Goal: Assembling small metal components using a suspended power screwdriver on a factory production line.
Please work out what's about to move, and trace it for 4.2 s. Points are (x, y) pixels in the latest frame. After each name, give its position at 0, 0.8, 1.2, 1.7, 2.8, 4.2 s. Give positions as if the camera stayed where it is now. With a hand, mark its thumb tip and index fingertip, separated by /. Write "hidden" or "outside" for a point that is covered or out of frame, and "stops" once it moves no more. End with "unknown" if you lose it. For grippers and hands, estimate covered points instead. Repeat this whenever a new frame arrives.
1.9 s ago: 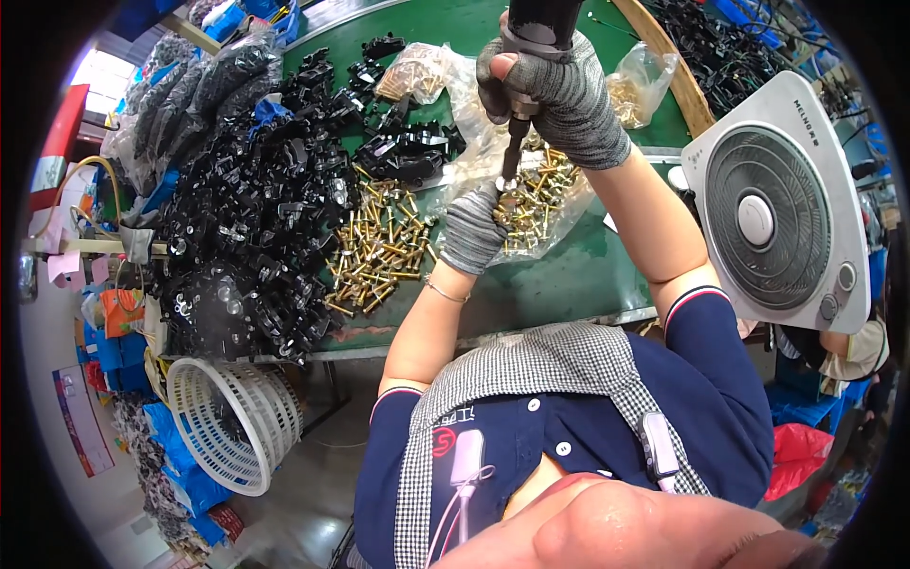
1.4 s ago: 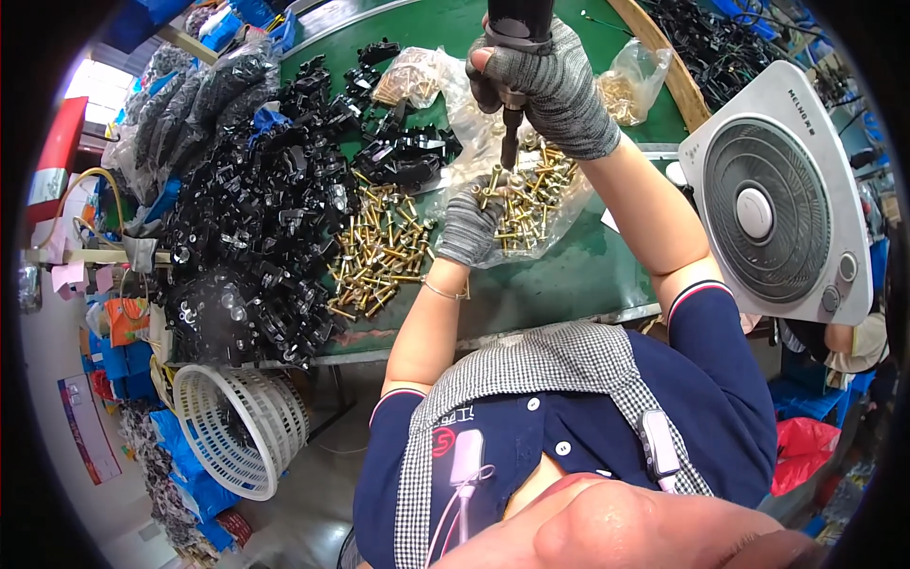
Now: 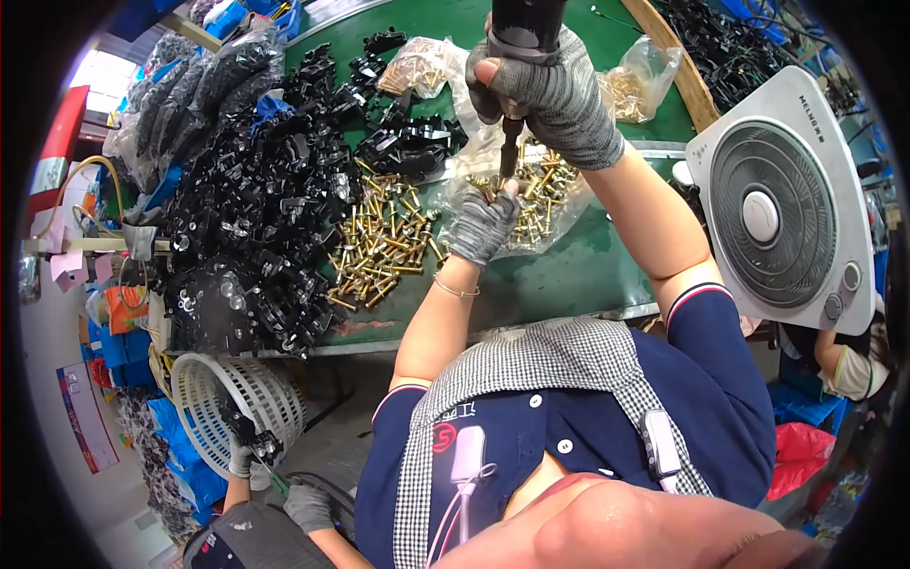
bunch of brass bolts: (489, 188) (495, 185) (507, 189) (500, 188) (494, 193) (512, 181)
left hand: (517, 186)/(514, 206) (524, 179)/(516, 167) (516, 187)/(510, 181) (523, 170)/(511, 165) (520, 180)/(506, 178) (524, 180)/(521, 170)
right hand: (484, 69)/(485, 47) (484, 76)/(488, 52) (475, 83)/(480, 63) (473, 74)/(478, 58) (469, 79)/(468, 51) (503, 67)/(505, 41)

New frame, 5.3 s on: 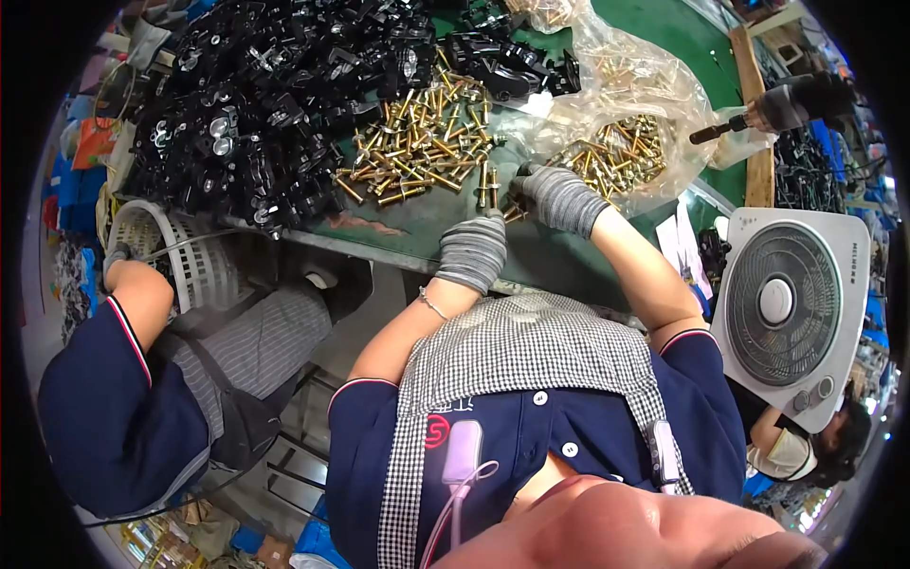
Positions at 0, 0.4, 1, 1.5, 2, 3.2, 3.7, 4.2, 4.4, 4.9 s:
bunch of brass bolts: (509, 215) (504, 223) (492, 221) (486, 236) (480, 250) (459, 245) (435, 233) (438, 229) stops
left hand: (498, 227)/(486, 225) (495, 230)/(482, 228) (502, 233)/(500, 211) (518, 281)/(526, 255) (499, 271)/(499, 268) (485, 259)/(492, 236) (462, 245)/(464, 242) (466, 241)/(469, 240) (465, 239)/(468, 235) (471, 241)/(475, 238)
right hand: (530, 201)/(518, 187) (519, 209)/(512, 200) (514, 222)/(506, 207) (514, 270)/(505, 251) (497, 176)/(500, 160) (484, 252)/(465, 235) (459, 142)/(467, 130) (508, 155)/(492, 143) (497, 158)/(500, 153) (508, 200)/(503, 184)

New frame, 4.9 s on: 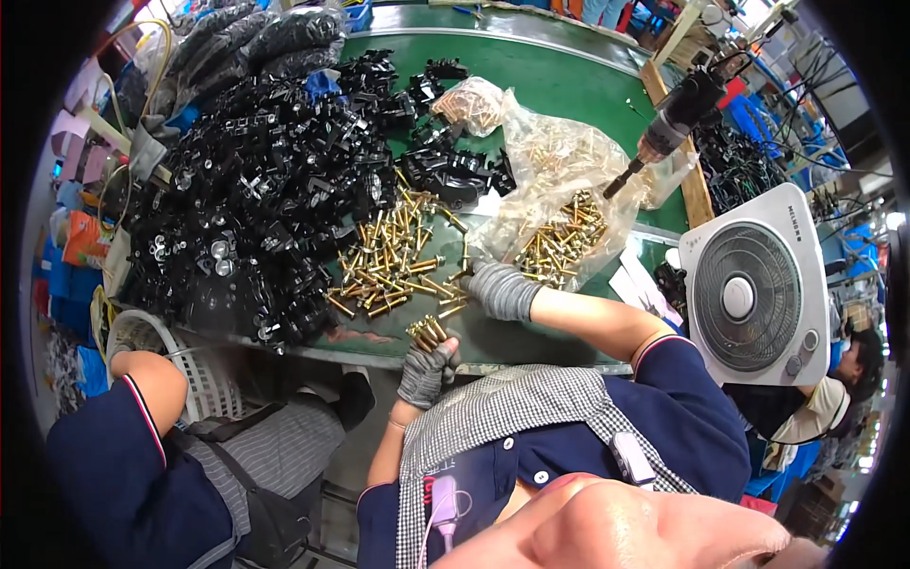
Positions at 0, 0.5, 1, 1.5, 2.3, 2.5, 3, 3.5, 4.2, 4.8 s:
black power screwdriver: (674, 119) (674, 119) (674, 119) (674, 119) (674, 119) (674, 119) (674, 119) (674, 119) (674, 119) (640, 120)
bunch of brass bolts: (427, 333) (424, 337) (409, 331) (469, 329) (429, 322) (427, 323) (423, 324) (433, 306) (513, 281) (485, 258)
left hand: (453, 339)/(456, 336) (450, 343)/(452, 341) (438, 329)/(445, 322) (497, 339)/(494, 325) (452, 330)/(458, 324) (453, 330)/(457, 321) (452, 332)/(451, 320) (461, 310)/(458, 304) (545, 303)/(544, 282) (512, 266)/(509, 264)
right hand: (478, 298)/(471, 284) (488, 299)/(486, 290) (496, 301)/(491, 294) (508, 333)/(507, 327) (450, 258)/(455, 243) (440, 262)/(434, 249) (470, 282)/(462, 272) (498, 286)/(489, 275) (545, 289)/(529, 270) (608, 108)/(622, 69)

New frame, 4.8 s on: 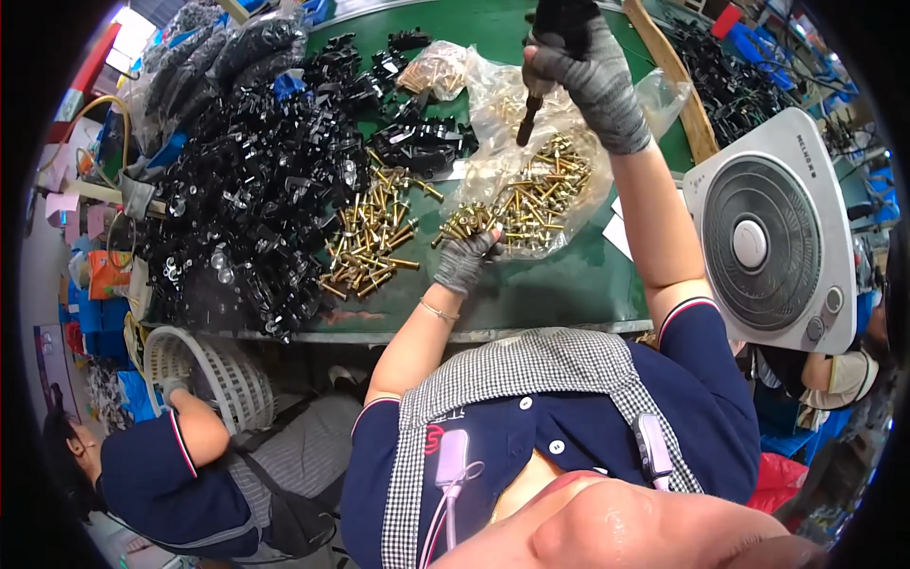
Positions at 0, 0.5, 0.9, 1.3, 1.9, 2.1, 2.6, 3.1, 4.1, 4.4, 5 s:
black power screwdriver: (552, 50) (517, 87) (544, 72) (558, 59) (559, 60) (571, 49) (568, 42) (568, 39) (584, 45) (580, 43) (575, 39)
bunch of brass bolts: (466, 223) (471, 221) (484, 218) (488, 205) (490, 188) (488, 188) (490, 188) (490, 172) (496, 181) (503, 178) (505, 192)
left hand: (495, 229)/(494, 226) (498, 226)/(494, 226) (509, 225)/(496, 212) (516, 210)/(508, 208) (522, 202)/(508, 196) (517, 195)/(515, 195) (520, 194)/(518, 190) (524, 174)/(520, 188) (526, 185)/(527, 194) (532, 182)/(527, 186) (533, 187)/(523, 181)
right hand: (527, 47)/(545, 0) (474, 112)/(482, 97) (506, 100)/(509, 86) (519, 83)/(520, 76) (520, 74)/(523, 56) (540, 62)/(536, 40) (521, 62)/(525, 46) (520, 57)/(524, 43) (543, 57)/(543, 39) (539, 55)/(551, 42) (531, 58)/(538, 54)

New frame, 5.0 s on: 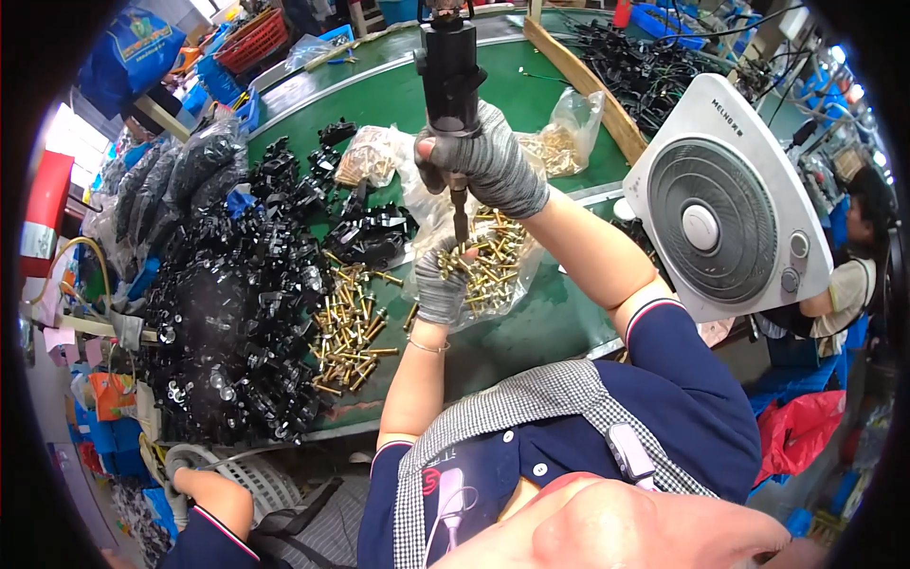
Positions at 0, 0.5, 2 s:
bunch of brass bolts: (452, 262) (441, 262) (438, 247)
right hand: (419, 147)/(430, 136) (412, 144)/(418, 120) (421, 136)/(429, 116)

